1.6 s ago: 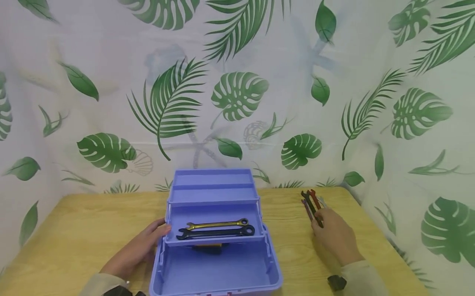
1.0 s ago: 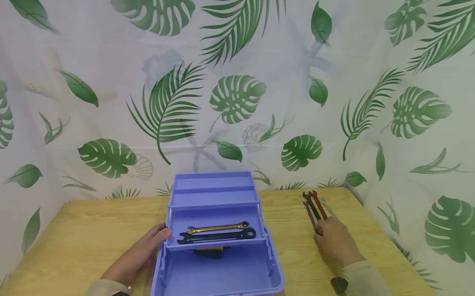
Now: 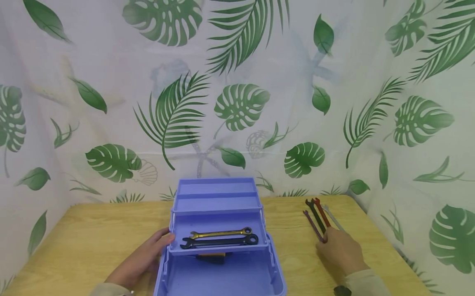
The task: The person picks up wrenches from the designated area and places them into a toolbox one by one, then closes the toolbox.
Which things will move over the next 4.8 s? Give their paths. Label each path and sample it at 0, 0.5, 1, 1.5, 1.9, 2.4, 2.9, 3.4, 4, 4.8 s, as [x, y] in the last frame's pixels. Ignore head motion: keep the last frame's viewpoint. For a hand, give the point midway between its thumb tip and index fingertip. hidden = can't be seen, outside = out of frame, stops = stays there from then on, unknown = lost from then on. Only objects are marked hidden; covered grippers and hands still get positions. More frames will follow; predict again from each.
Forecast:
purple wrench: [314, 226] [306, 228] [307, 227] [308, 224] [309, 223] [306, 225] [306, 221] [302, 214] [298, 206] [283, 211]
right hand: [322, 237] [316, 235] [318, 233] [319, 227] [317, 225] [318, 229] [317, 223] [315, 217] [312, 210] [301, 212]

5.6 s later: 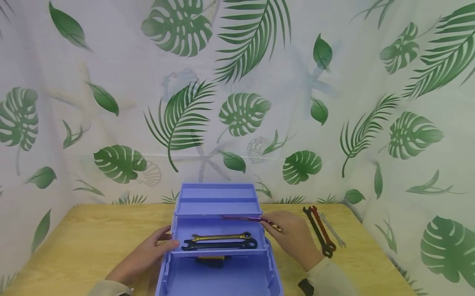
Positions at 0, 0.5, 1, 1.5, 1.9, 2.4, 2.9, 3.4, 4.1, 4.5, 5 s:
purple wrench: [247, 219] [225, 221] [220, 223] stops
dark green-black wrench: [318, 231] [318, 231] [318, 231] [318, 231] [318, 231] [318, 231] [318, 231] [304, 217] stops
right hand: [266, 215] [247, 213] [242, 215] [243, 219] [245, 220] [307, 209] [320, 229] [324, 243] stops

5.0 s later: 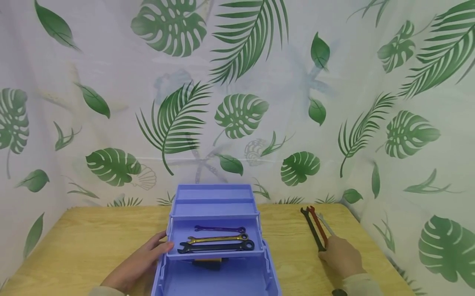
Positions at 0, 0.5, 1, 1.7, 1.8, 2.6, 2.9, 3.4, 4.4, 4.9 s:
dark green-black wrench: [313, 230] [314, 233] [311, 234] [310, 226] [310, 225] [305, 224] [304, 224] [303, 223] [297, 225] [298, 213]
right hand: [323, 245] [323, 246] [322, 245] [323, 230] [323, 227] [317, 226] [318, 225] [317, 223] [314, 224] [315, 214]

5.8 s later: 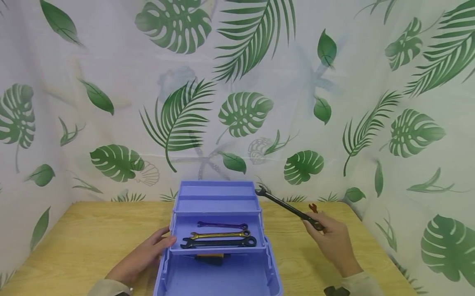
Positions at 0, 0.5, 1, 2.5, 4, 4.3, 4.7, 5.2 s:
dark green-black wrench: [289, 208] [273, 221] [252, 229] [224, 236] stops
red wrench: [313, 208] [313, 208] [313, 208] [313, 208] [324, 229] stops
right hand: [305, 213] [293, 224] [273, 226] [251, 230] [331, 238] [330, 241] stops

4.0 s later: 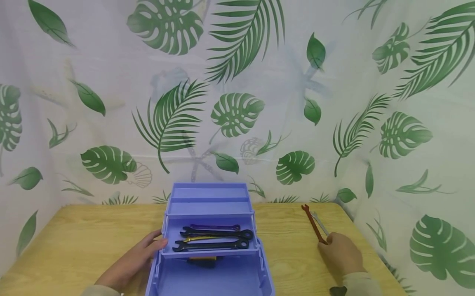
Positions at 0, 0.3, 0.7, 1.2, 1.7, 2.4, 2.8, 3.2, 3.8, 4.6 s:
red wrench: [315, 226] [314, 225] [313, 226] [311, 227] [312, 229] [303, 230] [303, 230] [306, 229] [304, 225] [300, 225]
right hand: [322, 236] [321, 239] [321, 240] [321, 241] [321, 242] [315, 241] [316, 240] [318, 234] [315, 225] [313, 224]

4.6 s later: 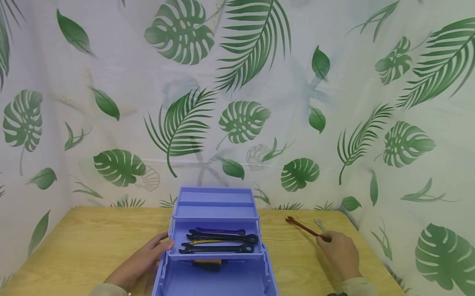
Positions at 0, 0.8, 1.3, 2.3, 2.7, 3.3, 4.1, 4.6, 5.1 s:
red wrench: [307, 229] [305, 213] [300, 208] [280, 213] [250, 229] [222, 240] [223, 245] stops
right hand: [318, 231] [316, 217] [313, 213] [298, 218] [272, 227] [251, 232] [265, 224] [310, 224] [337, 248]

